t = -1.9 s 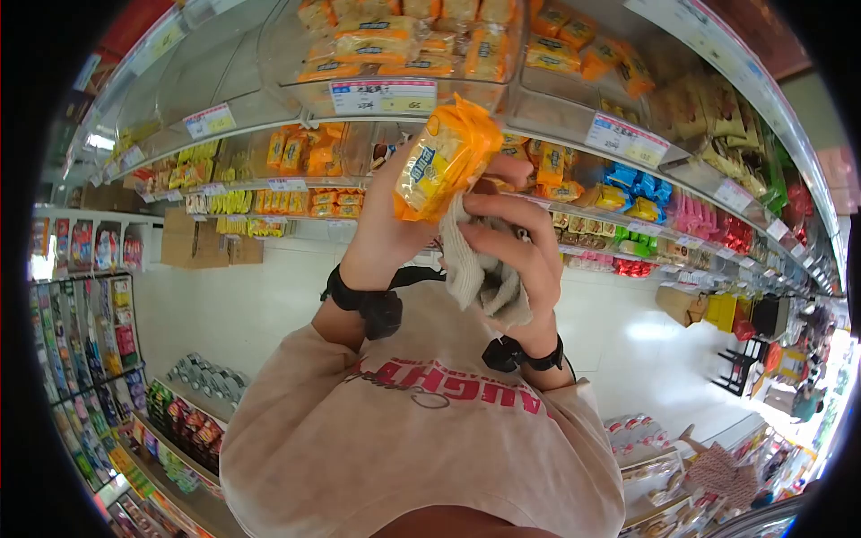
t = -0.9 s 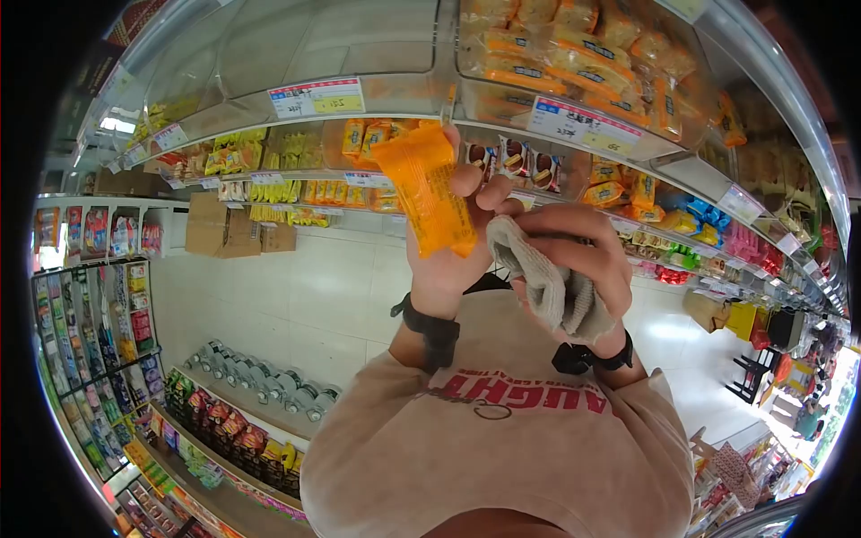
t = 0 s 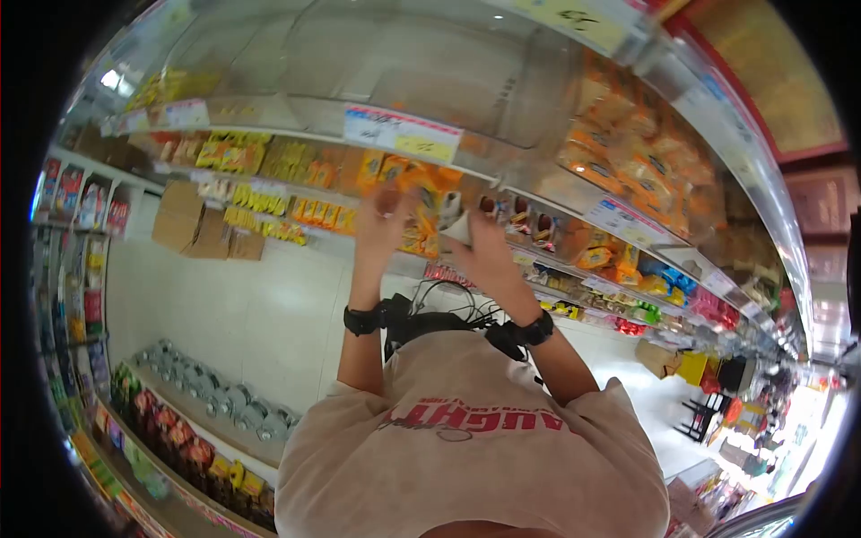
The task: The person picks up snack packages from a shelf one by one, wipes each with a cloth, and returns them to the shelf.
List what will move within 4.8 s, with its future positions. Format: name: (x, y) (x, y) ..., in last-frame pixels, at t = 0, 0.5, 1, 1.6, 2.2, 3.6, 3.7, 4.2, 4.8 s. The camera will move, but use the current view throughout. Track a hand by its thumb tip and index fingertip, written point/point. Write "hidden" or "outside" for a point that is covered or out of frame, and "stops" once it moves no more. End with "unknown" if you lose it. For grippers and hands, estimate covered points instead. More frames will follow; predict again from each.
grey cloth: (455, 223) (604, 335) (762, 276) (720, 211) (760, 257) (688, 342) (698, 355) (696, 361) (718, 354)
orange snack package: hidden hidden hidden hidden hidden (691, 308) (693, 317) (704, 325) (717, 337)
left hand: (411, 192)/(403, 184) (521, 279)/(531, 248) (749, 295)/(755, 291) (692, 210)/(692, 194) (751, 260)/(764, 238) (696, 305)/(693, 276) (698, 306)/(695, 283) (709, 317)/(707, 295) (703, 346)/(722, 332)
right hand: (448, 240)/(459, 213) (595, 367)/(593, 319) (761, 277)/(768, 266) (713, 232)/(704, 226) (750, 264)/(760, 257) (684, 336)/(678, 337) (695, 347)/(688, 348) (695, 352)/(701, 334) (724, 350)/(723, 331)

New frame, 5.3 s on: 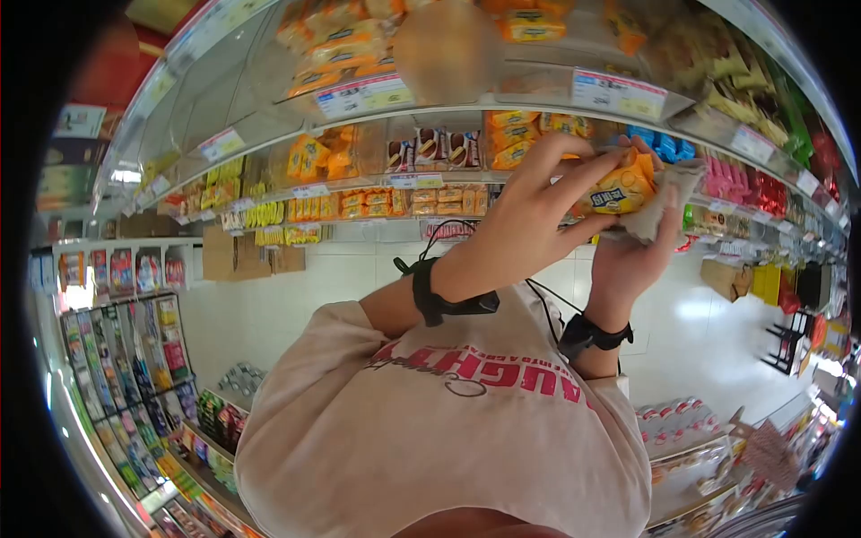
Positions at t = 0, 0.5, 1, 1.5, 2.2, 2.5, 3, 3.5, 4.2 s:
grey cloth: (662, 202) (552, 161) (368, 186) (368, 245) (585, 237) (584, 223) (390, 206) (330, 166) (473, 120)
orange snack package: (619, 186) (492, 153) (329, 168) (313, 195) (503, 204) (507, 197) (340, 189) (289, 162) hidden
left hand: (602, 225)/(616, 153) (465, 187)/(466, 143) (313, 180)/(329, 167) (288, 182)/(317, 183) (488, 233)/(478, 185) (494, 221)/(491, 184) (329, 195)/(338, 173) (279, 166)/(283, 160) (374, 172)/(386, 159)
right hand: (668, 188)/(650, 147) (523, 155)/(537, 128) (341, 204)/(361, 168) (352, 255)/(361, 222) (563, 235)/(569, 206) (562, 221)/(569, 198) (371, 186)/(383, 178) (315, 161)/(333, 149) (444, 144)/(474, 92)

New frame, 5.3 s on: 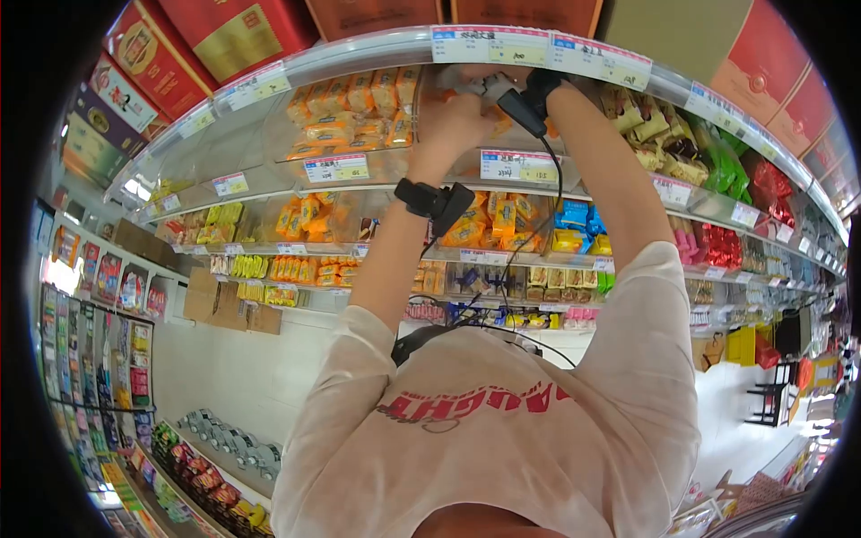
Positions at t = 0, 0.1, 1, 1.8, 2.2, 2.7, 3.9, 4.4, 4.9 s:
grey cloth: (492, 87) (493, 89) (514, 94) (547, 96) (470, 177) (431, 185) (418, 191) (406, 216) (453, 240)
orange snack package: hidden hidden hidden (500, 106) (426, 172) (373, 185) (375, 192) (395, 188) (401, 198)
left hand: (486, 112)/(481, 112) (482, 109)/(479, 107) (492, 104)/(477, 86) (512, 120)/(493, 89) (418, 151)/(417, 133) (335, 168)/(361, 153) (348, 187)/(353, 176) (384, 211)/(393, 198) (364, 180)/(370, 179)
right hand: (471, 80)/(473, 72) (472, 82)/(474, 74) (509, 92)/(508, 83) (532, 80)/(540, 77) (448, 198)/(457, 170) (405, 187)/(424, 167) (418, 191)/(430, 159) (398, 213)/(416, 180) (437, 237)/(452, 223)

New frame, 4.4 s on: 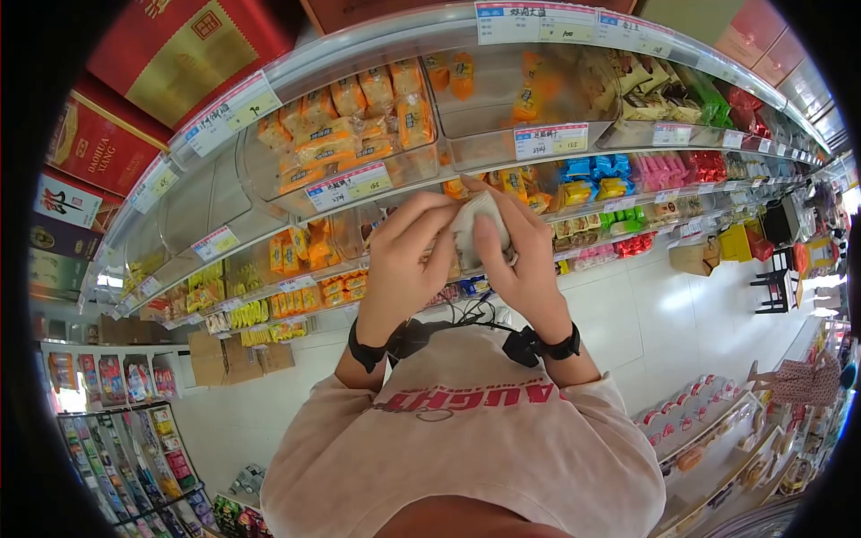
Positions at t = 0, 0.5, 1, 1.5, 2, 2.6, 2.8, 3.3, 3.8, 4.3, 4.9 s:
grey cloth: (480, 226) (528, 236) (513, 256) (501, 250) (490, 255) (497, 267) (531, 248) (522, 240) (487, 266) (483, 273) (517, 233)
orange snack package: (455, 196) (465, 206) (469, 215) (480, 217) (445, 222) (448, 215) (458, 218) (459, 226) (460, 217) (453, 222) (454, 206)
left hand: (447, 225)/(459, 209) (415, 196)/(420, 193) (448, 219)/(439, 189) (472, 238)/(459, 176) (409, 207)/(436, 177) (442, 232)/(429, 182) (437, 228)/(416, 182) (465, 249)/(424, 201) (435, 206)/(431, 179) (425, 206)/(437, 187) (434, 227)/(402, 176)
right hand: (471, 224)/(476, 182) (515, 238)/(517, 217) (511, 259)/(512, 243) (505, 223)/(489, 205) (465, 277)/(474, 225) (478, 264)/(478, 247) (539, 228)/(524, 217) (508, 236)/(500, 197) (476, 271)/(483, 223) (466, 286)/(479, 228) (507, 225)/(518, 194)

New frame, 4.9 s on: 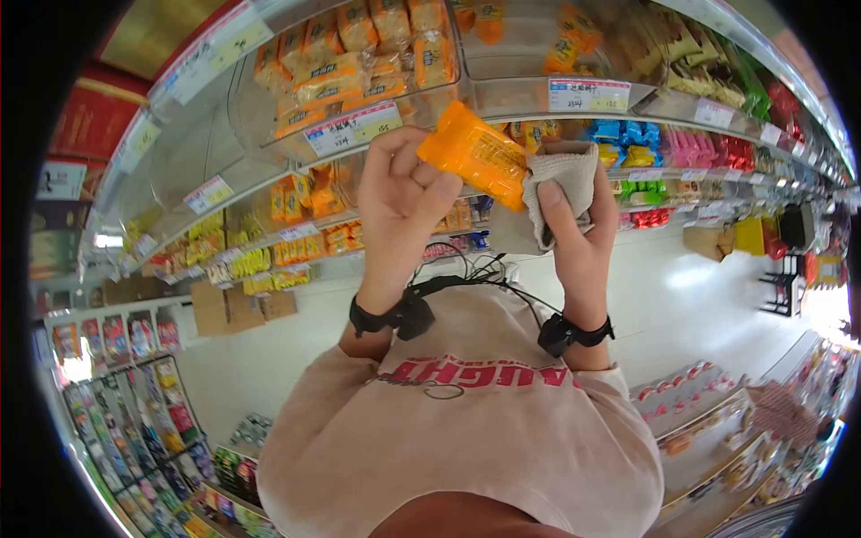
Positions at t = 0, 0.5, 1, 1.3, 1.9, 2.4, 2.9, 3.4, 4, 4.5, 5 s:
grey cloth: (549, 195) (560, 194) (616, 166) (547, 171) (601, 168) (654, 182) (649, 193) (590, 172) (342, 223) (293, 200) (337, 217)
orange snack package: (476, 156) (482, 158) (510, 167) (506, 158) (553, 174) (620, 178) (636, 167) (533, 175) (313, 245) (270, 202) (294, 193)
left hand: (452, 180)/(416, 118) (460, 181)/(428, 123) (489, 198)/(474, 145) (499, 190)/(491, 137) (540, 192)/(542, 132) (610, 204)/(623, 157) (626, 193)/(626, 151) (502, 193)/(505, 147) (287, 229)/(307, 226) (276, 208)/(272, 199) (301, 197)/(291, 183)
right hand: (539, 185)/(552, 150) (547, 188)/(564, 156) (603, 162)/(602, 134) (534, 186)/(538, 150) (600, 166)/(588, 143) (646, 176)/(645, 158) (634, 192)/(636, 161) (593, 176)/(580, 150) (330, 228)/(338, 231) (281, 191)/(289, 177) (324, 216)/(338, 205)

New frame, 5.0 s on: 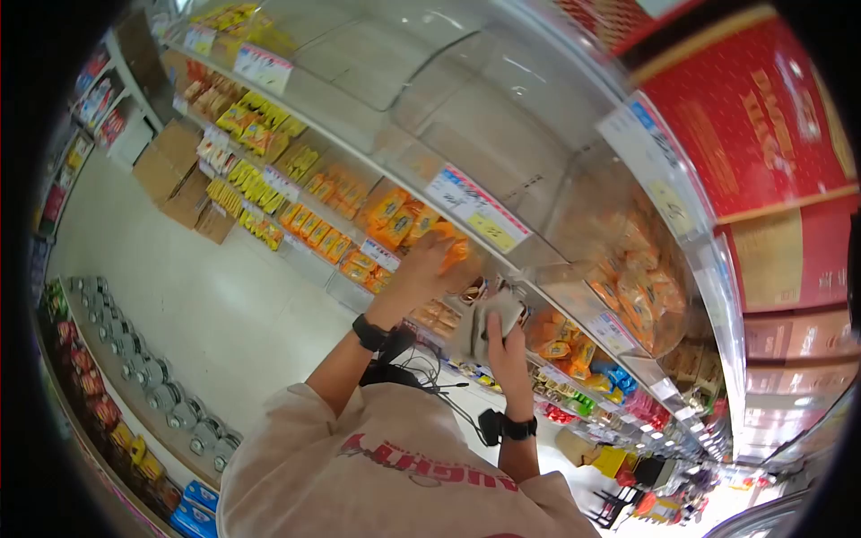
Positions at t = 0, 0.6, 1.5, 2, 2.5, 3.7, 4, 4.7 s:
grey cloth: (487, 325) (643, 439) (683, 343) (708, 393) (693, 420) (688, 414) (693, 420) (679, 415)
orange snack package: (663, 344) (663, 344) (686, 354) (700, 361) (683, 391) (675, 376) (679, 379) (671, 379)
left hand: (456, 262)/(456, 236) (548, 392)/(563, 372) (677, 349)/(673, 337) (704, 387)/(712, 361) (684, 412)/(698, 386) (690, 384)/(691, 370) (689, 390)/(690, 374) (665, 405)/(685, 376)
right hand: (485, 319)/(487, 311) (645, 439)/(645, 418) (684, 347)/(682, 342) (704, 393)/(715, 383) (693, 425)/(694, 411) (687, 401)/(694, 389) (693, 407)/(701, 394) (691, 416)/(689, 397)

